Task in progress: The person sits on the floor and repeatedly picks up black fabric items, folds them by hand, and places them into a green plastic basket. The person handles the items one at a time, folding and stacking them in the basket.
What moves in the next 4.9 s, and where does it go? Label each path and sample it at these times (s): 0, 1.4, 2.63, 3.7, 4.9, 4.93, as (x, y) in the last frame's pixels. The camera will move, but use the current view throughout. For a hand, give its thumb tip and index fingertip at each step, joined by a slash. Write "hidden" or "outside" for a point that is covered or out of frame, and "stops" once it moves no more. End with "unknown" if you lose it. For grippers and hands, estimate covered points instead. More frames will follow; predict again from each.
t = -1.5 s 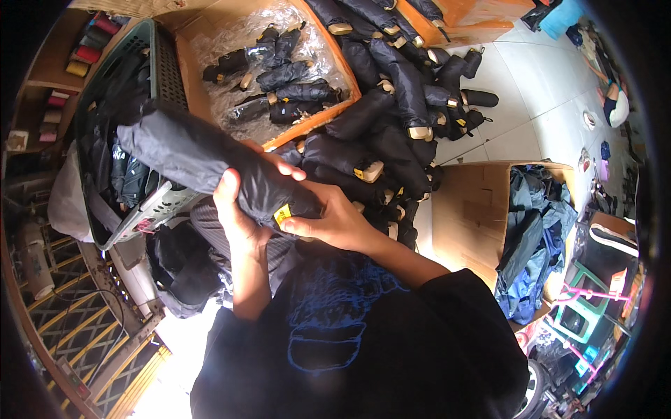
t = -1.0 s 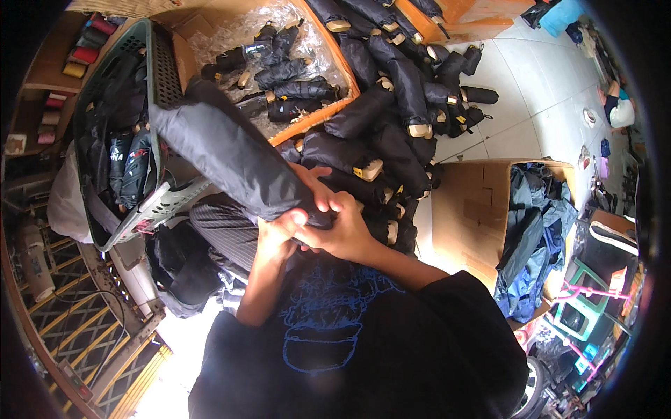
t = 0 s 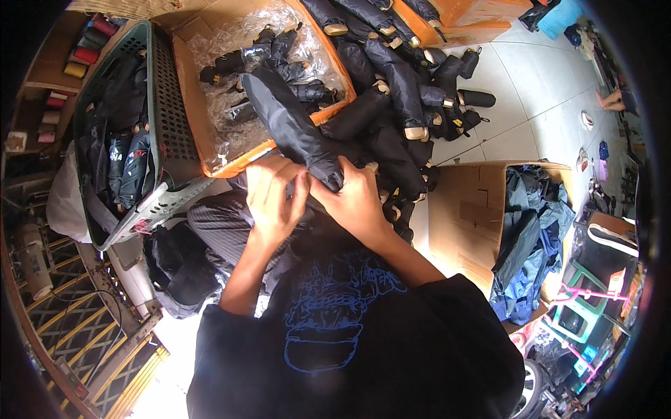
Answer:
black folded umbrella in sleeve: (294, 131) (251, 140) (289, 235) (274, 244) hidden hidden
black fabric umbrella sleeve: hidden hidden hidden (76, 217) (233, 155) (233, 146)
left hand: (300, 171)/(299, 166) (290, 154)/(278, 128) unknown
right hand: (309, 180)/(324, 179) (300, 202)/(315, 143) (324, 235)/(313, 216) (288, 203)/(280, 198) (242, 166)/(246, 160) (238, 178)/(243, 171)

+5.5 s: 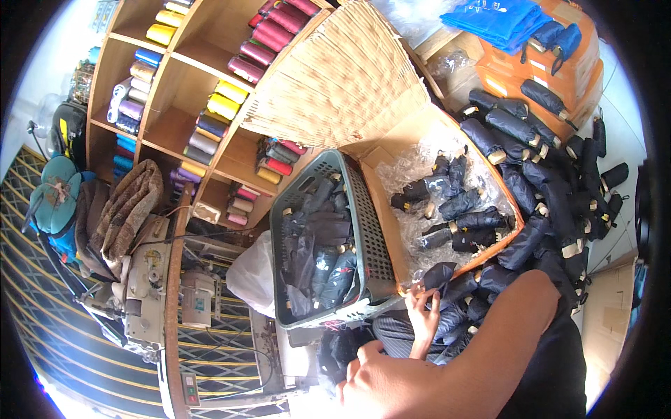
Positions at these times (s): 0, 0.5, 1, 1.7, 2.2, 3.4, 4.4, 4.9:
black fabric umbrella sleeve: (438, 277) (453, 289) (470, 278) (460, 285) (436, 281) (449, 270) (449, 284) (450, 281)
black folded umbrella: (480, 220) (480, 220) (480, 220) (480, 220) (470, 219) (488, 287) (475, 314) (472, 320)
left hand: (434, 294)/(431, 292) (451, 295)/(452, 290) unknown
right hand: (404, 416)/(381, 402) (447, 292)/(448, 275) (479, 274)/(474, 268) (465, 283)/(452, 268) (478, 229)/(474, 209) (492, 279)/(484, 271) (473, 324)/(478, 289) (467, 334)/(480, 301)

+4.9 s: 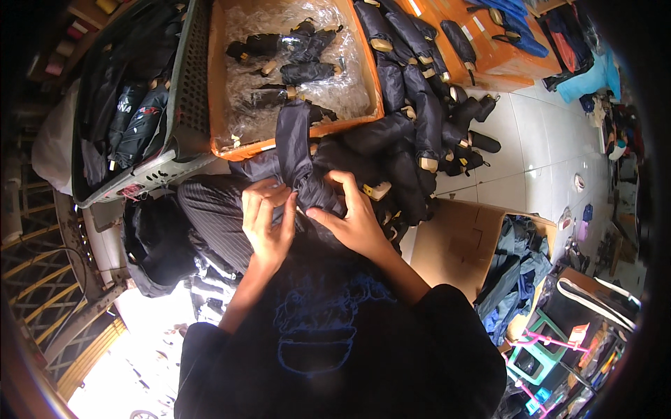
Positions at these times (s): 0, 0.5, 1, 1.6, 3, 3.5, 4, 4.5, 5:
black fabric umbrella sleeve: (294, 141) (292, 139) (295, 135) (278, 137) (270, 158) (257, 142) (250, 152) (241, 141) (260, 147)
black folded umbrella: (320, 197) (319, 195) (318, 193) (313, 210) (303, 190) (290, 176) (277, 166) (258, 156) (268, 156)
left hand: (291, 194)/(286, 189) (282, 180)/(279, 179) (287, 182)/(289, 177) (283, 176)/(286, 161) (309, 184)/(295, 168) (275, 168)/(263, 137) (293, 177)/(295, 152) (268, 159)/(260, 135) (301, 184)/(290, 159)
right hand: (309, 214)/(328, 176) (309, 211)/(326, 175) (310, 210)/(326, 176) (303, 211)/(316, 181) (301, 205)/(313, 186) (296, 213)/(308, 189) (294, 206)/(325, 155) (305, 202)/(316, 166) (304, 192)/(301, 179)

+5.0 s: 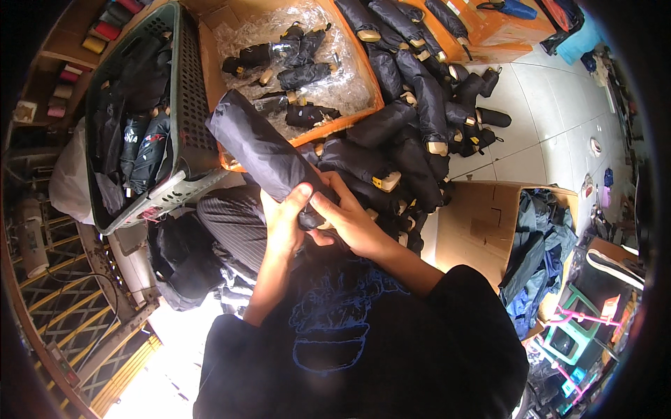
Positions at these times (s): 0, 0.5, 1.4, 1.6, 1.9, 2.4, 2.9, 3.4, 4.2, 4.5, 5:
black fabric umbrella sleeve: (262, 155) (299, 138) (269, 228) stops
black folded umbrella: (270, 163) (304, 147) (269, 228) stops
black folded umbrella: (311, 115) (311, 115) (311, 115) (311, 115) (312, 120) (313, 85) (332, 87) (322, 140) (320, 202) (327, 213) (343, 212)
black fabric umbrella sleeve: hidden hidden hidden hidden hidden (107, 136) (79, 128) (263, 138) (264, 160) (271, 161) (289, 159)
left hand: (305, 186)/(293, 163) (345, 182)/(335, 176) (268, 233)/(265, 227) (265, 228)/(267, 224) (254, 224)/(254, 222) (121, 156)/(110, 150) (84, 151)/(96, 141) (248, 170)/(266, 164) (280, 181)/(253, 163) (284, 184)/(282, 178) (299, 188)/(296, 174)
right hand: (310, 192)/(308, 180) (341, 189)/(332, 203) (286, 184)/(289, 183) (291, 113)/(293, 113) (318, 132)/(314, 107) (305, 90)/(315, 73) (330, 73)/(319, 72) (335, 120)/(283, 124) (317, 203)/(302, 180) (324, 217)/(306, 172) (336, 216)/(329, 184)

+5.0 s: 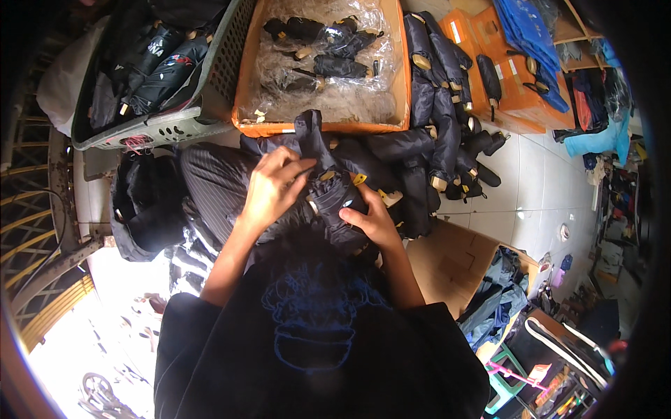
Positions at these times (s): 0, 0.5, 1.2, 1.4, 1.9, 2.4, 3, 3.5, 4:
black folded umbrella: (340, 212) (346, 207) (351, 225) (353, 229) (355, 229) (352, 224) (353, 224) stops
black fabric umbrella sleeve: (312, 141) (314, 142) (332, 174) (330, 176) (333, 178) (318, 179) (320, 179) (326, 167) (325, 168)
left hand: (307, 174)/(312, 159) (314, 182)/(323, 166) (339, 198)/(341, 187) (328, 208)/(340, 197) (322, 216)/(344, 201) (317, 218)/(326, 202) (324, 210)/(324, 207) (323, 207)/(327, 203) (324, 214)/(321, 200)
right hand: (338, 214)/(336, 181) (343, 219)/(347, 181) (353, 244)/(349, 209) (355, 247)/(353, 216) (354, 246)/(356, 208) (350, 235)/(355, 203) (348, 240)/(358, 203) (348, 233)/(359, 199) (340, 224)/(360, 197)

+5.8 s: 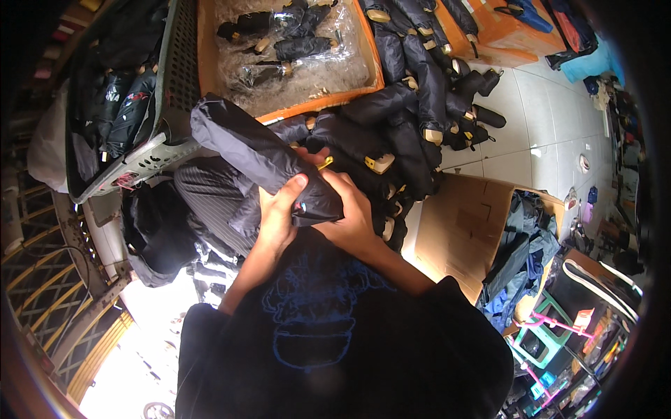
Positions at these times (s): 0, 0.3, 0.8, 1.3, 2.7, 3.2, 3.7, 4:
black folded umbrella: (302, 191) (294, 183) (291, 169) (286, 164) (311, 154) (317, 149) (315, 144) (297, 142)
black fabric umbrella sleeve: (252, 149) (242, 134) (235, 123) (225, 118) (256, 113) (265, 103) (252, 91) (232, 92)
left hand: (303, 176)/(294, 146) (279, 150)/(263, 136) (274, 143)/(270, 126) (236, 131)/(269, 113) (289, 150)/(287, 138) (293, 142)/(297, 130) (251, 137)/(216, 106) (294, 129)/(281, 87)
right hand: (307, 218)/(320, 169) (303, 222)/(298, 179) (288, 192)/(306, 156) (292, 198)/(295, 154) (309, 179)/(310, 143) (314, 171)/(316, 135) (307, 173)/(321, 134) (300, 177)/(332, 129)

